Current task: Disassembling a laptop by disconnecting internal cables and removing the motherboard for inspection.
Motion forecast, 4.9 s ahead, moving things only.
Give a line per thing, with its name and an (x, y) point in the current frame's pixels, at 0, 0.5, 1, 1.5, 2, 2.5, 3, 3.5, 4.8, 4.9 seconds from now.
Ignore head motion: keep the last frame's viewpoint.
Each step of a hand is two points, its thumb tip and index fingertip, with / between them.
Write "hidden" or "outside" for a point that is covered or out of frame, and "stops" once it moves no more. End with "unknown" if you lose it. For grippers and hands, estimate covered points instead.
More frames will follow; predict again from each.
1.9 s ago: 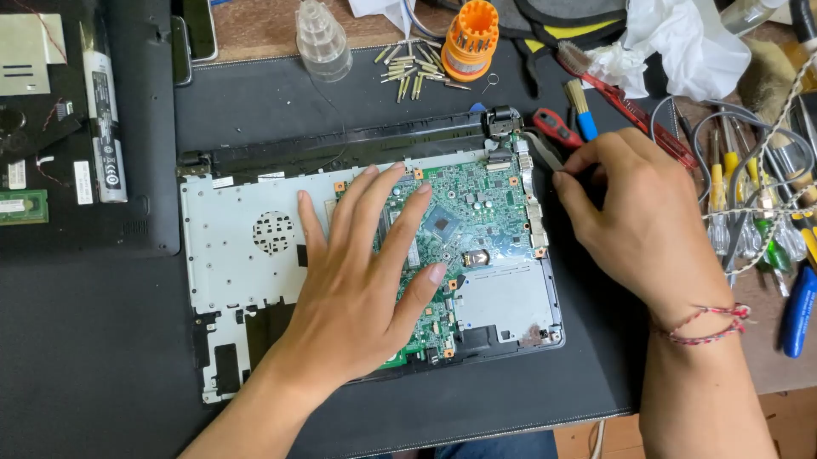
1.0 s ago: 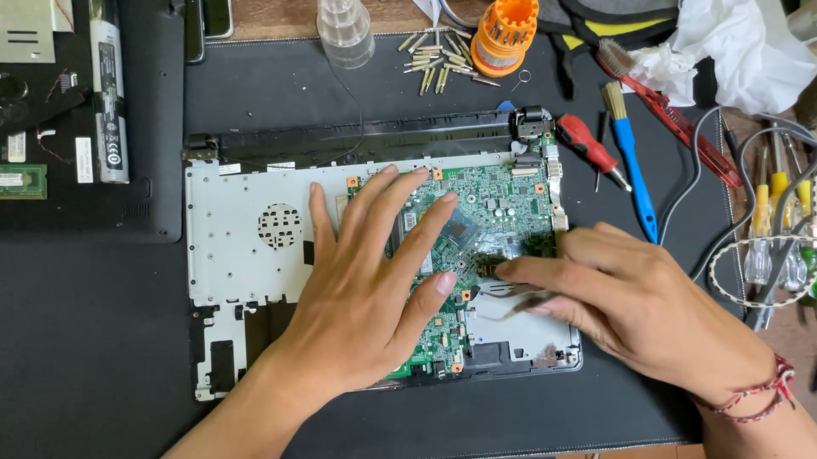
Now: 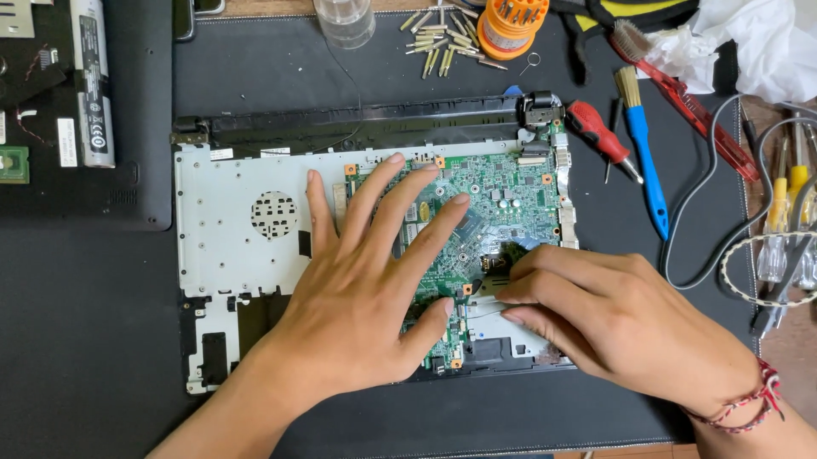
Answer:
curved metal tweezers: (514, 303) (520, 304) (512, 305) (512, 304) (518, 303) (519, 306) (502, 326) hidden hidden hidden
right hand: (513, 314)/(506, 299) (511, 318)/(505, 295) (512, 308)/(511, 302) (511, 314)/(511, 305) (509, 315)/(507, 297) (506, 319)/(506, 298) (494, 312)/(481, 298) (484, 326)/(477, 306) (490, 318)/(483, 309) (491, 316)/(481, 308)

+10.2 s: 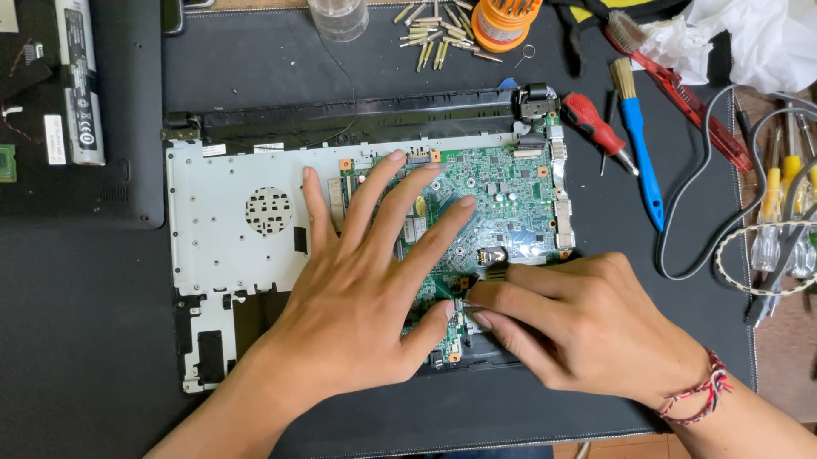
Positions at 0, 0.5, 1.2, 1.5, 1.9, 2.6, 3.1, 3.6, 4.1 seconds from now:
curved metal tweezers: (493, 311) (494, 307) (485, 305) hidden hidden hidden hidden (641, 156) (655, 165)
right hand: (487, 312)/(479, 305) (486, 313)/(477, 295) (483, 312)/(476, 302) (481, 311)/(471, 298) (480, 310)/(472, 295) (480, 310)/(473, 295) (482, 309)/(477, 297) (627, 162)/(632, 133) (499, 304)/(498, 285)

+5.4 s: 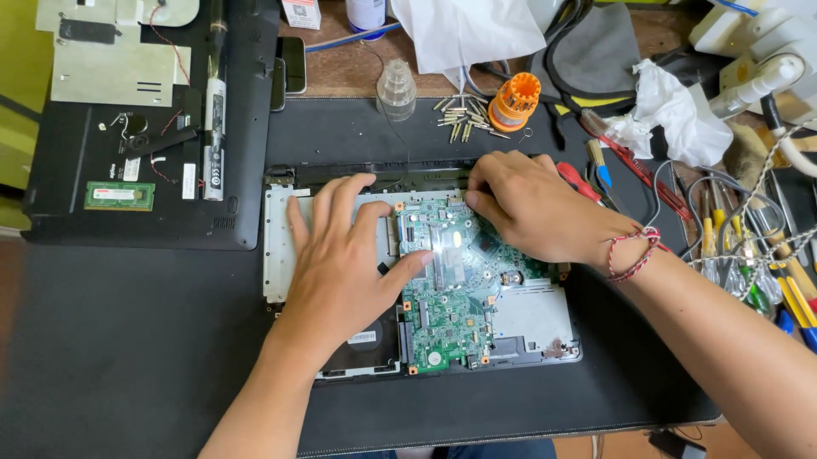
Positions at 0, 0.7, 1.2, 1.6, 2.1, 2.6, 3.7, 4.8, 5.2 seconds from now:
left hand: (427, 256)/(389, 218) (453, 275)/(425, 232) (459, 290)/(424, 226) (452, 288)/(391, 212) (448, 290)/(390, 212) (448, 289)/(389, 211) (448, 287)/(397, 212) (451, 288)/(410, 224) (452, 288)/(404, 218)
right hand: (470, 198)/(478, 204) (493, 182)/(493, 202) (506, 223)/(505, 214) (506, 324)/(500, 307) (491, 317)/(495, 303) (492, 315)/(490, 316) (485, 319)/(489, 318) (495, 312)/(499, 308) (496, 310)/(499, 307)

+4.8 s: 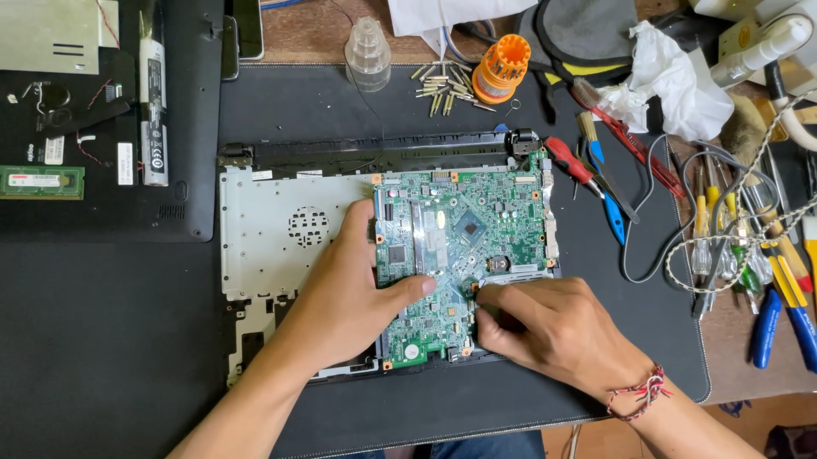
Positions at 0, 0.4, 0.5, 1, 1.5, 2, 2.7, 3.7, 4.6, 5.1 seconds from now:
left hand: (432, 283)/(386, 212) (433, 283)/(380, 206) (432, 283)/(377, 206) (432, 281)/(376, 201) (432, 284)/(377, 193) (438, 288)/(394, 199) (430, 278)/(376, 193) (428, 279)/(376, 190) stops
right hand: (481, 308)/(485, 304) (481, 305)/(484, 303) (482, 305)/(483, 303) (482, 305)/(484, 303) (474, 309)/(474, 311) (481, 312)/(471, 303) (473, 302)/(476, 315) (475, 301)/(481, 322) (480, 301)/(489, 324) (480, 324)/(474, 300)

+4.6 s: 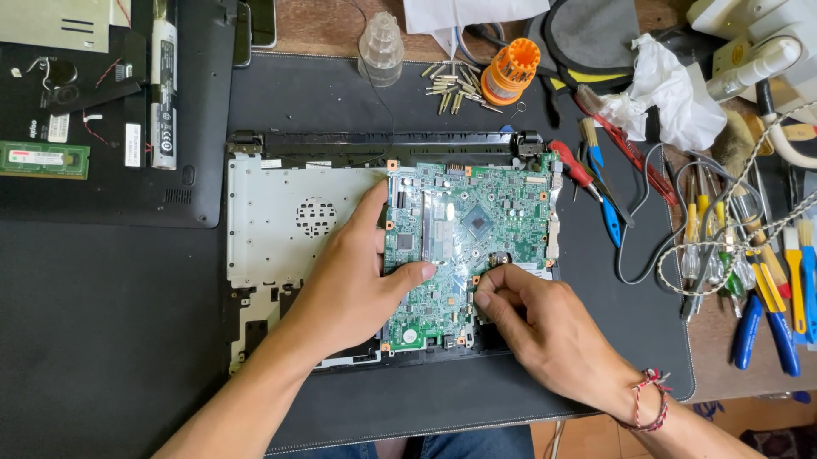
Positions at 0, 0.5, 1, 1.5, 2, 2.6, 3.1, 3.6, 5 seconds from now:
small white ribbon cable: hidden (478, 300) (479, 296) (478, 295) (477, 295) (487, 285) (487, 285) (493, 293) hidden
left hand: (431, 271)/(385, 179) (430, 271)/(380, 181) (431, 268)/(382, 180) (431, 268)/(383, 177) (429, 265)/(382, 175) (432, 265)/(382, 175) (436, 267)/(396, 188) (433, 267)/(388, 184) (427, 267)/(383, 206)
right hand: (482, 295)/(490, 318) (483, 317)/(477, 294) (480, 308)/(474, 297) (473, 302)/(476, 292) (473, 300)/(479, 296) (518, 276)/(513, 265) (512, 325)/(485, 289) (486, 299)/(469, 307) (568, 242)/(559, 246)

